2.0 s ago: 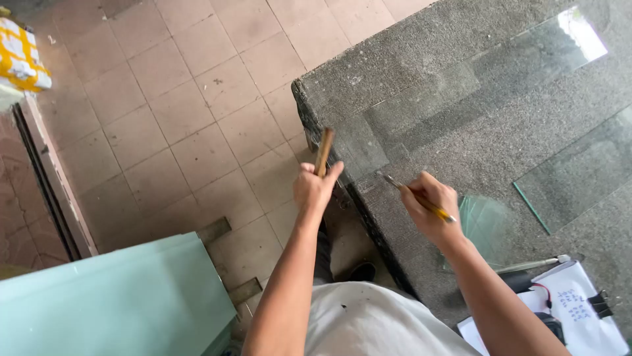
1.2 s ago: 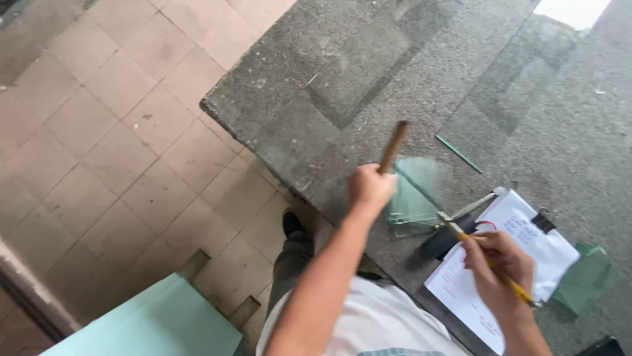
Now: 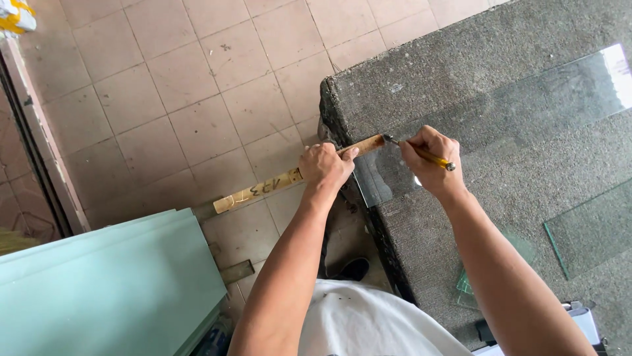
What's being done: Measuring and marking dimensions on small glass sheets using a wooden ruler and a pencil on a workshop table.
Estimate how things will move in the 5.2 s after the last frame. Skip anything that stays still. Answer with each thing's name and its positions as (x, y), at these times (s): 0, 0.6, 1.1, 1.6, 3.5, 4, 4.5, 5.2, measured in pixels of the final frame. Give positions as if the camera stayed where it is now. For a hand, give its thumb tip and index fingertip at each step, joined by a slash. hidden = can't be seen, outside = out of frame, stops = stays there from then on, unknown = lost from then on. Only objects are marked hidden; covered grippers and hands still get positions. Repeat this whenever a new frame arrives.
wooden ruler: (299, 174) (299, 175) (318, 218) (343, 193) hidden (207, 149) (255, 190) (287, 137)
yellow pencil-style glass cutter: (420, 152) (415, 152) (435, 207) (453, 258) hidden (543, 123) (508, 117) (465, 131)
long clear glass strip: (491, 126) (491, 126) (491, 126) (488, 124) hidden (570, 79) (474, 91) (470, 95)
left hand: (351, 151)/(332, 158) (357, 150)/(331, 160) (373, 195)/(350, 201) (366, 167)/(359, 173) unknown
right hand: (405, 147)/(410, 148) (402, 146)/(407, 147) (421, 199)/(427, 202) (434, 249)/(439, 251) unknown

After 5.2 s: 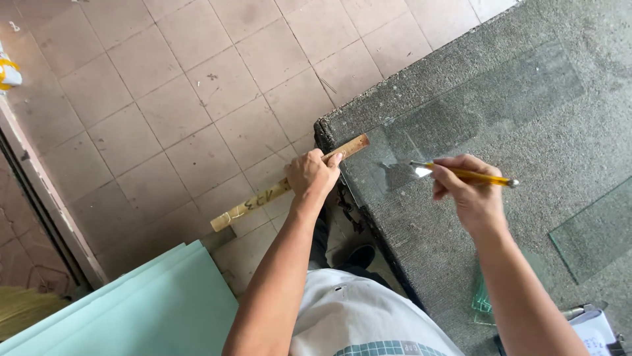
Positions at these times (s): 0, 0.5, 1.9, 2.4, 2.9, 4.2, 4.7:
wooden ruler: (290, 183) (290, 177) (296, 191) (329, 243) (301, 227) (284, 189) (286, 190)
yellow pencil-style glass cutter: (464, 174) (425, 149) (412, 163) (430, 220) (456, 314) (419, 177) (395, 156)
left hand: (337, 156)/(325, 164) (339, 154)/(325, 160) (346, 168)/(333, 176) (379, 212)/(350, 219) (313, 193)/(309, 201) (333, 164)/(317, 172) (335, 163)/(321, 172)
right hand: (434, 166)/(432, 165) (398, 138)/(401, 141) (396, 156)/(401, 158) (417, 216)/(423, 215) (435, 299)/(450, 312) (401, 171)/(406, 170) (380, 150)/(385, 152)

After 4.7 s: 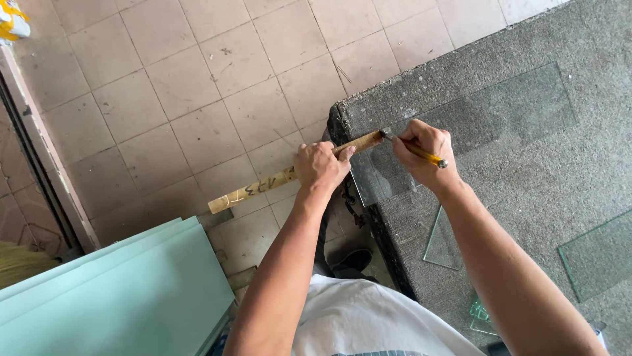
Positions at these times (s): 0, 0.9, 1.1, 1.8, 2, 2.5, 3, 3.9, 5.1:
wooden ruler: (295, 172) (325, 245) (342, 203) (413, 245) (425, 248) (302, 189) (301, 167) (310, 189) (308, 210)
yellow pencil-style glass cutter: (415, 149) (440, 225) (471, 262) (542, 352) (550, 350) (468, 212) (427, 150) (431, 175) (439, 178)
long clear glass strip: (459, 135) (459, 135) (459, 135) (459, 135) (459, 135) (459, 135) (459, 135) (459, 135) (429, 145)
small clear glass piece: hidden hidden hidden (437, 248) (454, 249) (459, 255) stops
left hand: (350, 150)/(333, 158) (389, 225)/(361, 228) (377, 186)/(342, 185) (437, 239)/(430, 235) (475, 245)/(438, 231) (351, 158)/(335, 168) (357, 148)/(336, 155) (368, 170)/(346, 178) (325, 181)/(319, 187)
right hand: (399, 141)/(404, 143) (423, 218)/(428, 218) (448, 242)/(450, 245) (522, 322)/(523, 330) (529, 318)/(530, 328) (447, 199)/(453, 197) (412, 142)/(417, 142) (415, 166)/(420, 167) (433, 187)/(431, 154)

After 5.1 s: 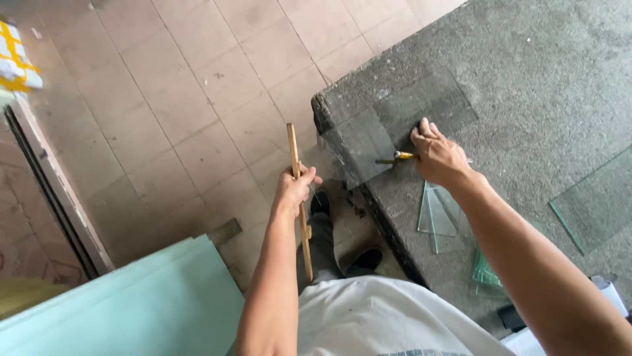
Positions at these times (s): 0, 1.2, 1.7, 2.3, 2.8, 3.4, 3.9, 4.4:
wooden ruler: (300, 203) (284, 189) (288, 168) (288, 164) (291, 173) (325, 220) (296, 210) (336, 200)
yellow pencil-style glass cutter: (420, 156) (503, 203) (411, 131) (394, 133) (400, 143) (434, 192) (420, 166) (483, 214)
long clear glass strip: (405, 127) (404, 135) (404, 135) (404, 135) (404, 135) (404, 135) (392, 136) (389, 143)
left hand: (313, 173)/(308, 180) (326, 154)/(316, 169) (335, 141)/(320, 152) (336, 139)/(322, 150) (339, 148)/(327, 159) (367, 190)/(337, 196) (306, 181)/(303, 186) (368, 169)/(353, 152)
right hand: (416, 165)/(409, 136) (488, 189)/(484, 200) (389, 127)/(390, 127) (379, 126)/(384, 130) (385, 137)/(392, 141) (425, 184)/(421, 181) (410, 176)/(404, 147) (467, 216)/(471, 228)

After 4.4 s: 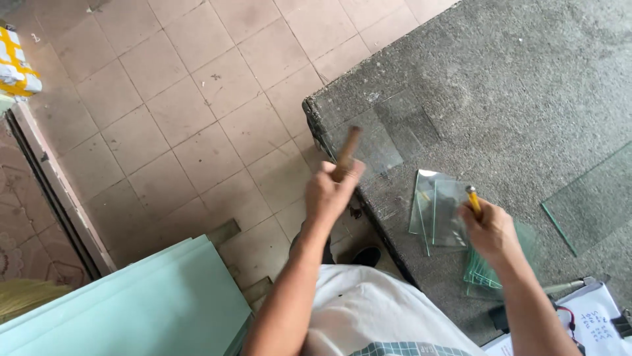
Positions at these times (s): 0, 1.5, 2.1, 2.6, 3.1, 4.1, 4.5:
wooden ruler: (328, 198) (282, 162) (304, 207) (328, 179) (319, 199) (285, 168) (282, 160)
yellow pencil-style glass cutter: (477, 209) (387, 128) (414, 180) (425, 161) (394, 182) (398, 126) (408, 121)
long clear glass strip: (385, 135) (385, 135) (385, 135) (375, 141) (371, 145) (366, 147) (364, 148)
left hand: (359, 166)/(345, 149) (329, 138)/(319, 149) (355, 182)/(342, 193) (347, 153)/(336, 157) (344, 181)/(336, 181) (333, 140)/(319, 154) (332, 136)/(319, 145)
right hand: (460, 211)/(465, 223) (374, 123)/(379, 125) (400, 176)/(406, 177) (419, 166)/(406, 132) (375, 187)/(381, 182) (387, 148)/(405, 136) (400, 122)/(409, 129)

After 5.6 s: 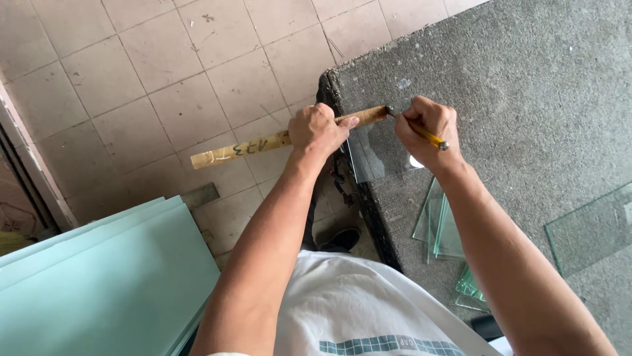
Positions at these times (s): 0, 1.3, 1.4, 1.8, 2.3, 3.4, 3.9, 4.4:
wooden ruler: (288, 138) (336, 189) (342, 193) (367, 250) (354, 323) (371, 198) (427, 135) (409, 141)
yellow pencil-style glass cutter: (418, 129) (462, 254) (453, 268) (422, 346) outside (548, 168) (534, 176) (534, 176)
long clear glass strip: (383, 141) (403, 200) (407, 210) (414, 291) (390, 351) (440, 209) (445, 211) (432, 200)
small clear glass piece: (434, 213) (434, 213) (434, 213) (434, 213) (434, 213) (434, 213) (443, 210) (431, 199)
small clear glass piece: (446, 231) (446, 231) (446, 231) (446, 231) (446, 231) (446, 231) (455, 215) (444, 206)
small clear glass piece: (454, 223) (454, 223) (454, 223) (454, 223) (454, 223) (454, 223) (454, 215) (442, 206)
left hand: (352, 124)/(334, 127) (382, 186)/(383, 183) (391, 198)/(396, 192) (412, 280)/(409, 280) (399, 355)/(393, 355) (422, 183)/(407, 180) (468, 138)/(455, 112) (441, 200)/(417, 201)
right hand: (404, 120)/(409, 122) (450, 223)/(428, 238) (441, 239)/(420, 253) (410, 327)/(390, 335) outside (542, 174)/(545, 168) (444, 206)/(487, 206) (429, 201)/(469, 202)

